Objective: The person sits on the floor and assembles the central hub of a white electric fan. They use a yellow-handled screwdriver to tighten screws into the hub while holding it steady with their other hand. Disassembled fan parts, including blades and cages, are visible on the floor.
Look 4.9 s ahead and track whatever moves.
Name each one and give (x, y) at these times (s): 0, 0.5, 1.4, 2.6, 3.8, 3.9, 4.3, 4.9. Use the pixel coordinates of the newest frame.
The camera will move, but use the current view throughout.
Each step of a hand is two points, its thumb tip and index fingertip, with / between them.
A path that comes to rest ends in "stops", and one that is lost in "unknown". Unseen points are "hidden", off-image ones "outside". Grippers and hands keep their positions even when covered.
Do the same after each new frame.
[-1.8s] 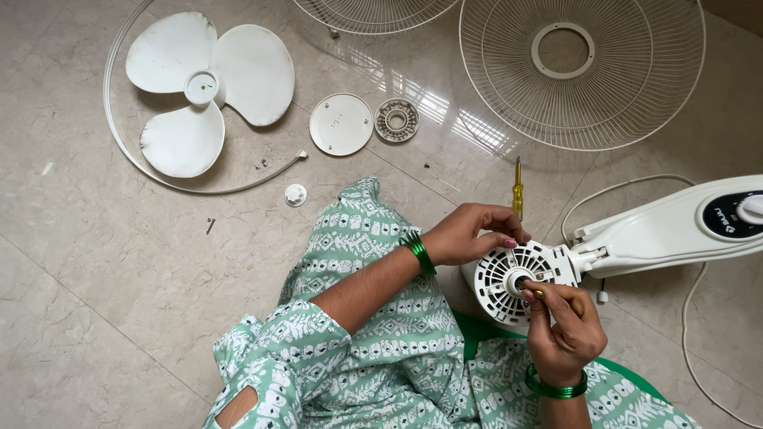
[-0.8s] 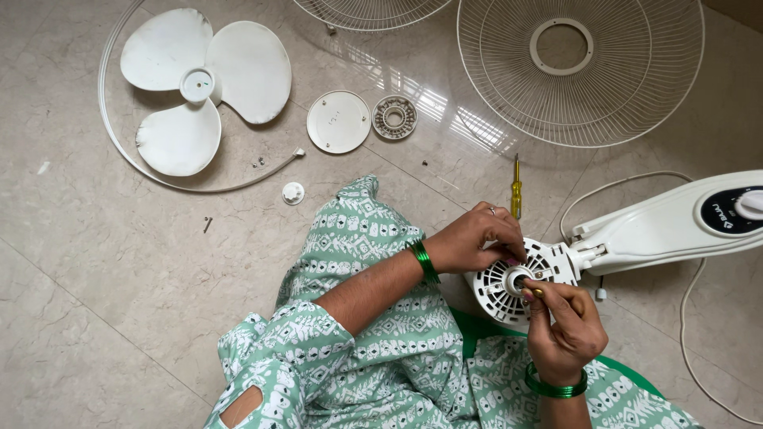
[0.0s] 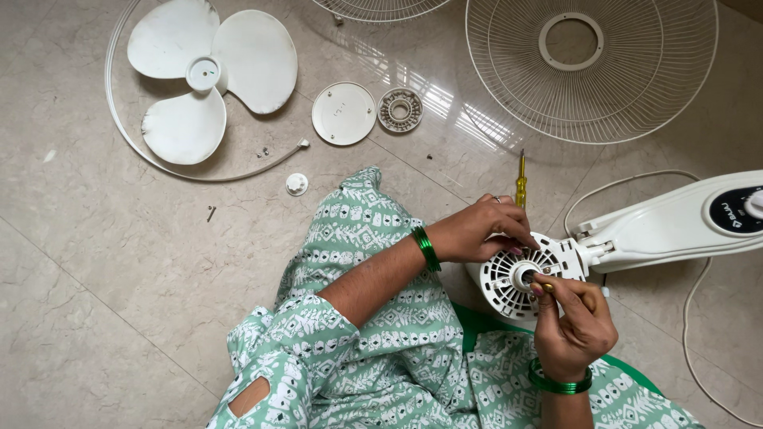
left hand: (515, 254)/(538, 250) (516, 266)/(523, 259) (511, 266)/(510, 264) (512, 236)/(525, 228) (502, 263)/(517, 260) (503, 267)/(518, 263) stops

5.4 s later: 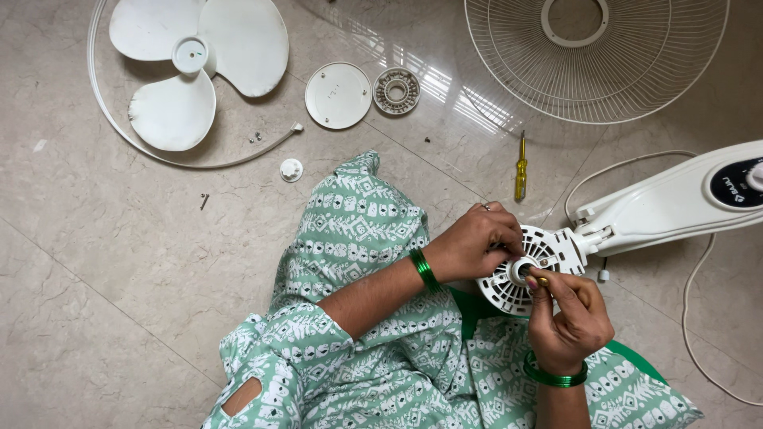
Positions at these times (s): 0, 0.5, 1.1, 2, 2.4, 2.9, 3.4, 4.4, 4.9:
left hand: (510, 257)/(517, 257) (503, 249)/(514, 244) (513, 261)/(516, 251) (509, 256)/(520, 252) (514, 257)/(513, 249) (515, 260)/(518, 250) (514, 257)/(518, 249) (509, 242)/(533, 232) (503, 244)/(494, 228)

